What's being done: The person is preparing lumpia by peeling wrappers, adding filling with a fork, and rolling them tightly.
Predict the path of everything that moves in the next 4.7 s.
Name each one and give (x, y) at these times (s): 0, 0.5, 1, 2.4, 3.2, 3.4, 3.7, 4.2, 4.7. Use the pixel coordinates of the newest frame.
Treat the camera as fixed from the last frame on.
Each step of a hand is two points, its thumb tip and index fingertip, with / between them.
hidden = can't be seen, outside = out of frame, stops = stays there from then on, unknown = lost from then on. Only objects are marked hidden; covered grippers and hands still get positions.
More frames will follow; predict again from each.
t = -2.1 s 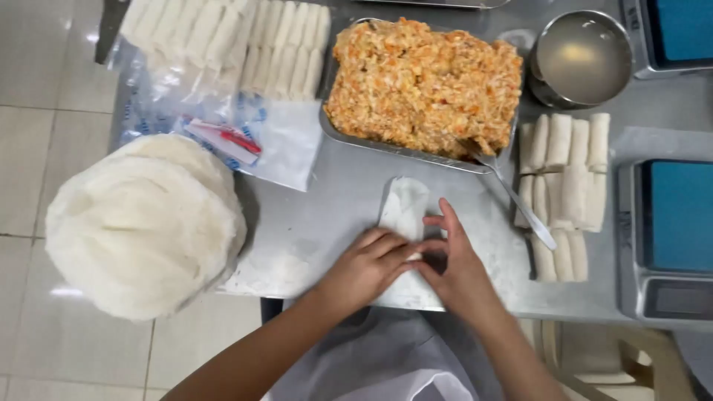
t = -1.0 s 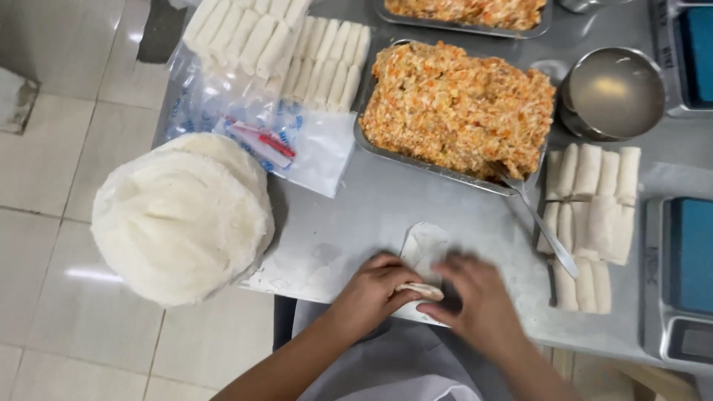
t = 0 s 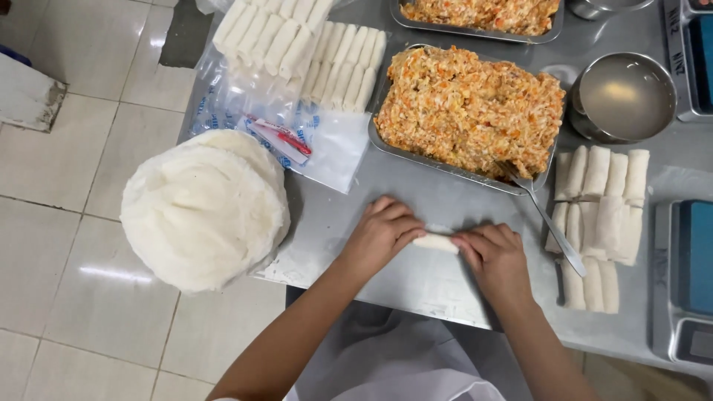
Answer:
white lumpia wrapper / roll: (436, 242) (433, 280) (632, 287) hidden hidden (631, 290) stops
white lumpia wrapper / roll: (199, 216) (199, 216) (210, 209) (438, 237) (425, 232) (420, 231) (423, 235) (428, 243) (423, 241)
metal fork: (544, 215) (544, 215) (544, 215) (524, 177) (494, 212) (448, 250) (457, 271) (500, 182) (456, 256)
left hand: (425, 231)/(423, 227) (435, 281)/(430, 276) (244, 229)/(218, 205) (430, 234)/(438, 220) (389, 278)/(397, 265) (400, 291)/(402, 275) (407, 283)/(398, 284) (399, 285)/(396, 283) (399, 283)/(398, 278)
right hand: (454, 244)/(457, 238) (434, 289)/(432, 276) (625, 305)/(639, 298) (550, 200)/(523, 181) (537, 248)/(506, 213) (487, 283)/(458, 254) (487, 290)/(459, 272) (537, 210)/(507, 175) (509, 290)/(468, 259)

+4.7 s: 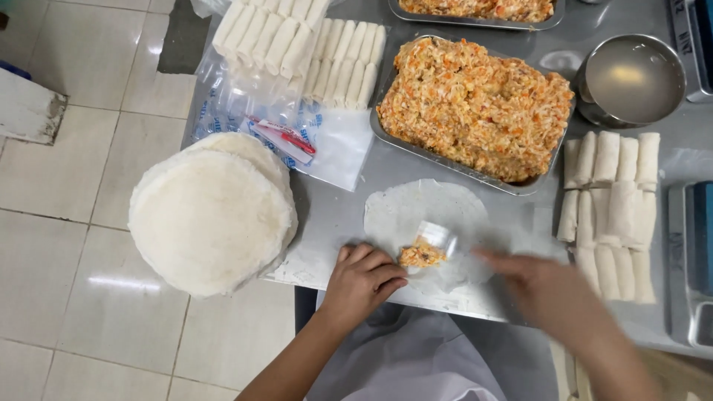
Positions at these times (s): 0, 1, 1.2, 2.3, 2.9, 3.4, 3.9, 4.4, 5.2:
white lumpia wrapper / roll: (428, 236) (417, 251) (410, 241) (416, 232) (429, 254) (427, 271) (423, 257) (427, 244) (471, 300)
metal fork: (462, 250) (566, 213) stops
left hand: (406, 279)/(404, 275) (413, 276)/(410, 267) (379, 252)/(376, 248) (434, 271)/(439, 251) (411, 286)/(440, 275) (429, 290)/(428, 270) (420, 273)/(414, 261) (417, 247)/(415, 238) (320, 251)/(298, 208)
right hand: (518, 282)/(474, 253) (424, 278)/(422, 265) (409, 266)/(399, 258) (430, 272)/(462, 215) (501, 252)/(493, 177) (427, 301)/(436, 259) (431, 270)/(426, 255) (440, 253)/(439, 242) (484, 316)/(480, 299)

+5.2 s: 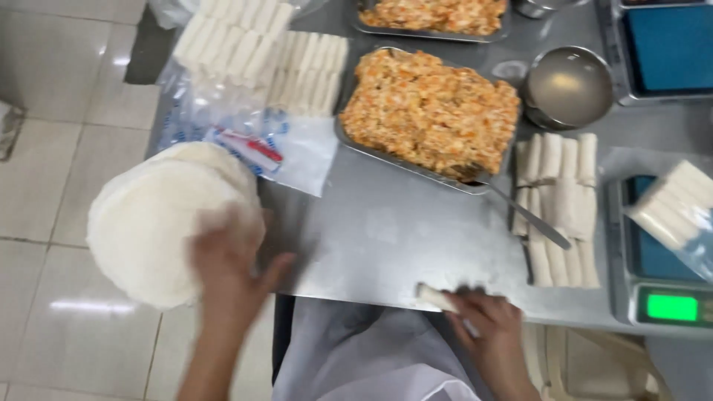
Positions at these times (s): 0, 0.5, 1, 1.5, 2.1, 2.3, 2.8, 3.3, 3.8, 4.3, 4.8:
white lumpia wrapper / roll: (438, 297) (580, 300) (571, 266) (571, 266) (571, 266) (571, 266) (571, 266) (571, 266) (571, 266) (571, 266) hidden
small bunch of round wrappers: (167, 232) (181, 257) (392, 236) (398, 233) (404, 231) (408, 232) (405, 242) (397, 245) (415, 250) (441, 266) (469, 210)
white lumpia wrapper / roll: hidden hidden hidden hidden hidden hidden hidden hidden hidden (321, 254) (114, 384)
left hand: (289, 257)/(264, 215) (128, 259)/(160, 248) (390, 308)/(390, 295) (421, 280)/(428, 280) (435, 298)/(434, 244) (407, 227)/(412, 222) (408, 228)/(411, 216) (431, 241)/(431, 208) (422, 217)/(410, 201) (281, 218)/(287, 232) (83, 369)/(117, 363)
right hand: (451, 312)/(446, 296) (555, 287)/(580, 273) (442, 292)/(441, 276) (434, 284)/(443, 261) (432, 272)/(441, 250) (459, 268)/(455, 249) (454, 247)/(452, 219) (445, 221)/(440, 212) (462, 226)/(443, 234) (502, 244)/(490, 249) (468, 219)/(456, 198)

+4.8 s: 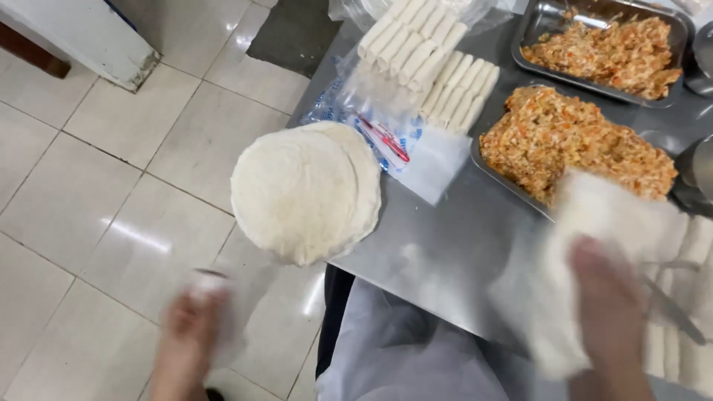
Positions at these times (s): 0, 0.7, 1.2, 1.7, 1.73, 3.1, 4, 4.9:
metal fork: (663, 301) (663, 301) (640, 246) (571, 221) (568, 220) (620, 256) (631, 293) (631, 293)
small bunch of round wrappers: (590, 267) (304, 194) stops
white lumpia wrapper / roll: (228, 312) (516, 277) (503, 254) (494, 259) (494, 259) (492, 269) (479, 265) (493, 264)
left hand: (209, 290)/(226, 294) (477, 353)/(482, 326) (458, 244)/(468, 214) (504, 213)/(475, 188) (505, 213)/(476, 188) (484, 273)/(482, 271) (453, 287)/(465, 277) (472, 286)/(498, 282)
right hand: (591, 276)/(584, 251) (603, 343)/(593, 319) (683, 303)/(660, 262) (596, 260)/(577, 226) (597, 261)/(577, 227) (642, 284)/(618, 256) (486, 304)/(487, 288) (516, 303)/(522, 295)

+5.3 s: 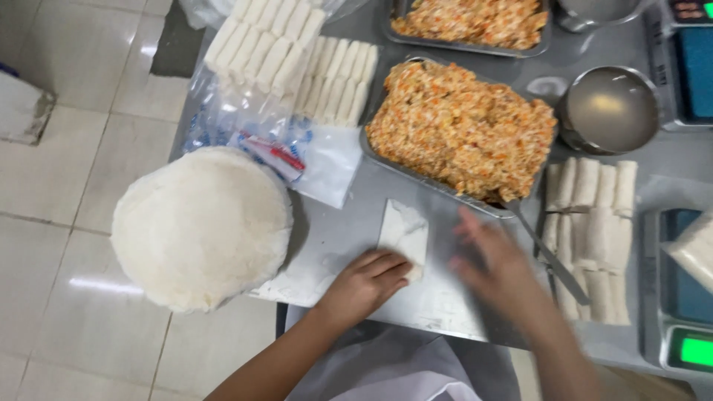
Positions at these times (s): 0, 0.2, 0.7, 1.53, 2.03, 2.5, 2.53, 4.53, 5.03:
white lumpia wrapper / roll: (403, 239) (408, 242) (406, 275) (403, 273) (404, 263) (406, 240) (407, 239) (587, 298) (587, 298)
left hand: (407, 282)/(411, 267) (385, 270)/(409, 266) (387, 311)/(401, 308) (396, 287)/(391, 275) (390, 269)/(393, 256) (398, 248)/(405, 227) (399, 250)/(406, 226) (352, 294)/(354, 291) unknown
right hand: (455, 265)/(463, 211) (587, 149)/(610, 130) (412, 290)/(400, 229) (407, 292)/(407, 277) (415, 279)/(411, 258) (413, 255)/(410, 229) (415, 253)/(411, 229) (501, 291)/(446, 284) (471, 286)/(470, 275)

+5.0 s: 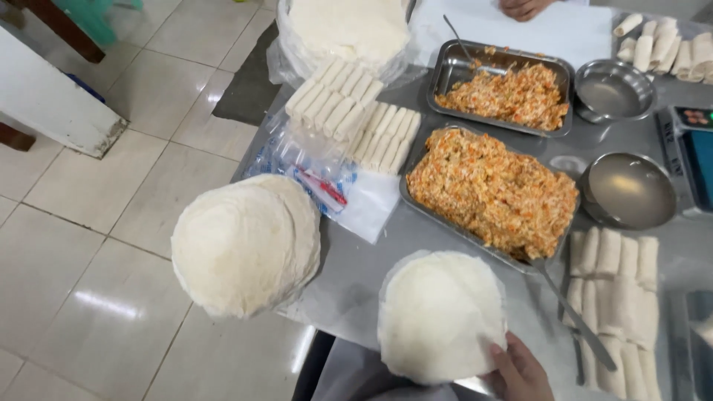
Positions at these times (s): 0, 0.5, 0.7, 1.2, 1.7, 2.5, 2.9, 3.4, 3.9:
small bunch of round wrappers: (441, 316) (440, 317) (447, 302) (440, 300) (443, 306) (439, 302) (438, 302) (437, 310) (432, 316)
right hand: (491, 333)/(489, 324) (486, 352)/(482, 340) (496, 368)/(491, 346) (482, 361)/(479, 337) (498, 347)/(500, 324) (481, 352)/(496, 320) (477, 360)/(494, 336) (488, 343)/(479, 319) (479, 332)/(476, 308)

